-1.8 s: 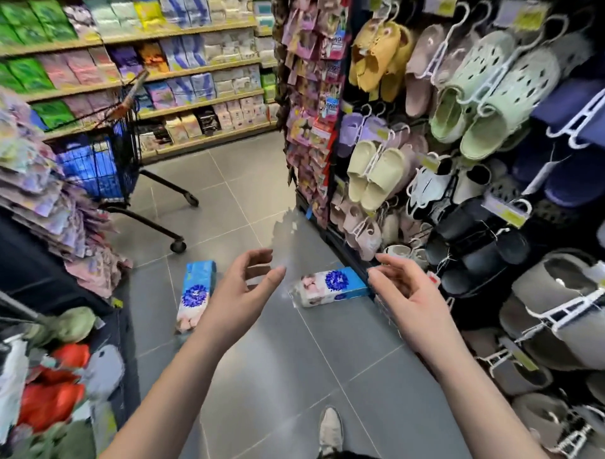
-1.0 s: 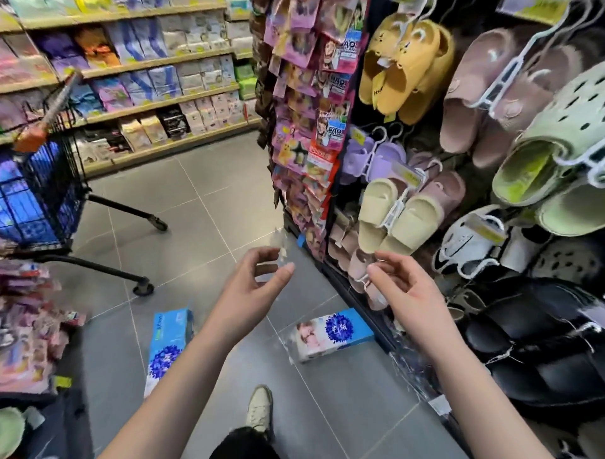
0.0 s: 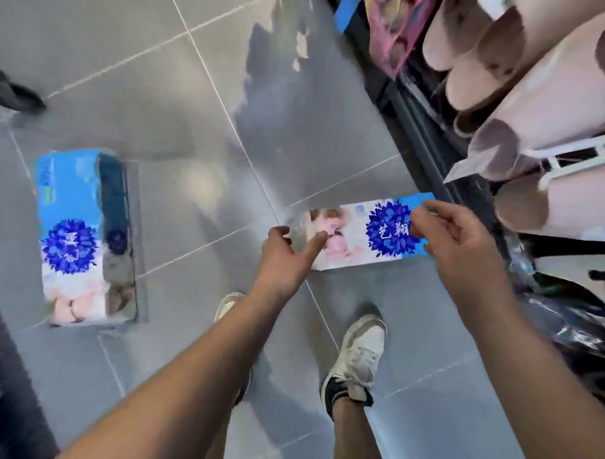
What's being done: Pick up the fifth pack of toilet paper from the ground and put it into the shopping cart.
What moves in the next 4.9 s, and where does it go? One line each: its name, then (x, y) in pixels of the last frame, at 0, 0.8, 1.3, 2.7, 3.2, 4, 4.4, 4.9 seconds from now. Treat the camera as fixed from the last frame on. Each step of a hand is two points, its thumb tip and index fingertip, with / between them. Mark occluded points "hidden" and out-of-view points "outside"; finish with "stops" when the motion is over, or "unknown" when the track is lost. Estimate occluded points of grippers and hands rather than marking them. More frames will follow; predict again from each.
blue and white toilet paper pack: (372, 232) (371, 229) (334, 226) (317, 203) (315, 182) hidden hidden hidden
left hand: (325, 231)/(290, 228) (310, 224)/(297, 218) (258, 198)/(246, 191) (264, 211)/(259, 165) (245, 186)/(244, 137) unknown
right hand: (413, 213)/(417, 202) (385, 217)/(389, 213) (392, 223)/(420, 223) (358, 233)/(377, 183) (364, 220)/(389, 164) unknown

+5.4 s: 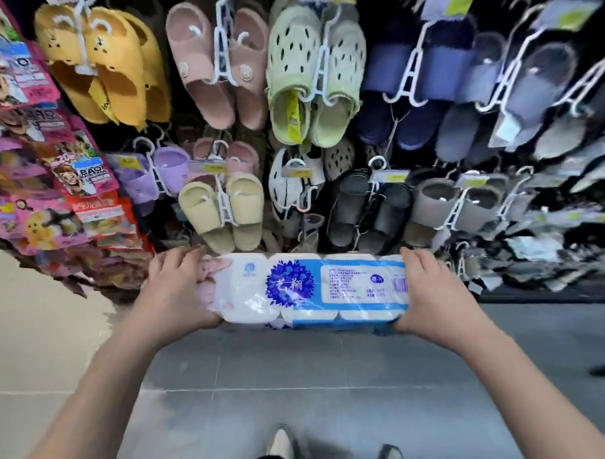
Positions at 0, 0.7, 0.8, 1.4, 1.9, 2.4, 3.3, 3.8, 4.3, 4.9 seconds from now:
blue and white toilet paper pack: (304, 291) outside outside outside outside outside outside outside outside outside
left hand: (225, 321)/(203, 254) (574, 415)/(519, 315) outside/(576, 330) outside outside outside outside outside outside outside
right hand: (379, 329)/(402, 250) outside outside outside outside outside outside outside outside outside

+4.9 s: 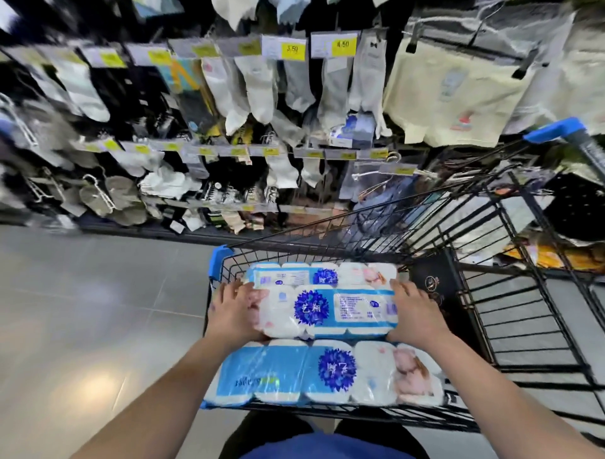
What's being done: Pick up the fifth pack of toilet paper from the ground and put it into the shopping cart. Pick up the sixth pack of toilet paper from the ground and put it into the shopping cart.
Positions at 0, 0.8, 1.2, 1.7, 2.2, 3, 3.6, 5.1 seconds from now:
left hand: (273, 340)/(249, 283) (266, 295)/(236, 264) (153, 311)/(121, 283) outside outside outside outside outside
right hand: (383, 338)/(394, 277) (341, 283)/(353, 249) (249, 273)/(254, 236) outside outside outside outside outside

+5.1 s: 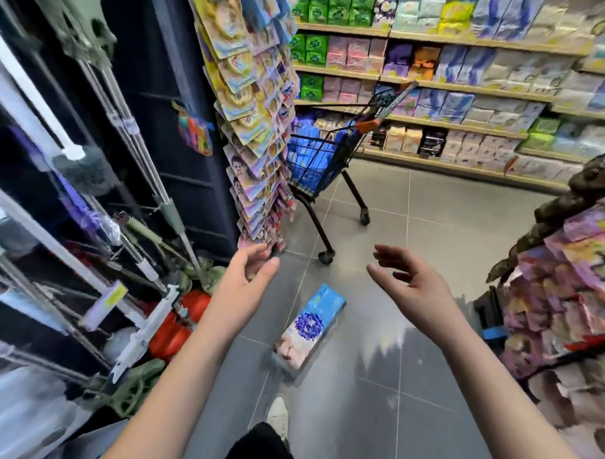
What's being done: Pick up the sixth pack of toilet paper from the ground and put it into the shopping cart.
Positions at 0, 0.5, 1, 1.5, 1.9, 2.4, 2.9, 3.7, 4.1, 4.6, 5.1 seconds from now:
blue and white toilet paper pack: (310, 326) (310, 326) (310, 326) (310, 326) (311, 324) (314, 328) (315, 319) (314, 313) (313, 313) (310, 297) (326, 237)
left hand: (277, 259)/(269, 245) (274, 217)/(267, 215) (284, 286)/(276, 287) (288, 327)/(279, 347) (290, 339)/(288, 353) (286, 325)/(278, 330) (291, 308)/(284, 311) (289, 319)/(276, 312) (296, 316)/(287, 300) (286, 303)/(281, 281) (292, 241)/(284, 211)
right hand: (370, 267)/(373, 248) (338, 217)/(340, 209) (331, 259)/(331, 255) (321, 288)/(325, 283) (321, 294)/(329, 288) (340, 309)/(354, 310) (342, 306)/(351, 311) (346, 323)/(362, 307) (341, 323)/(344, 298) (342, 307)/(344, 281) (376, 255)/(379, 219)

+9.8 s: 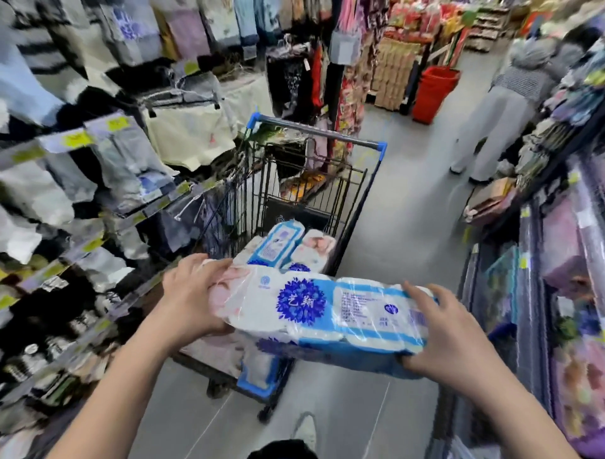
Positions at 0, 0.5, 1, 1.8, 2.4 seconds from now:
blue and white toilet paper pack: (314, 315) (275, 234) (231, 215) (228, 230) (229, 248)
left hand: (235, 327)/(231, 257) (222, 265)/(199, 220) (203, 259)/(154, 239) (219, 264)/(167, 259) (217, 283)/(185, 278)
right hand: (400, 363)/(402, 286) (341, 237)/(330, 194) (286, 200)/(257, 170) (263, 215)/(234, 192) (265, 232)/(237, 214)

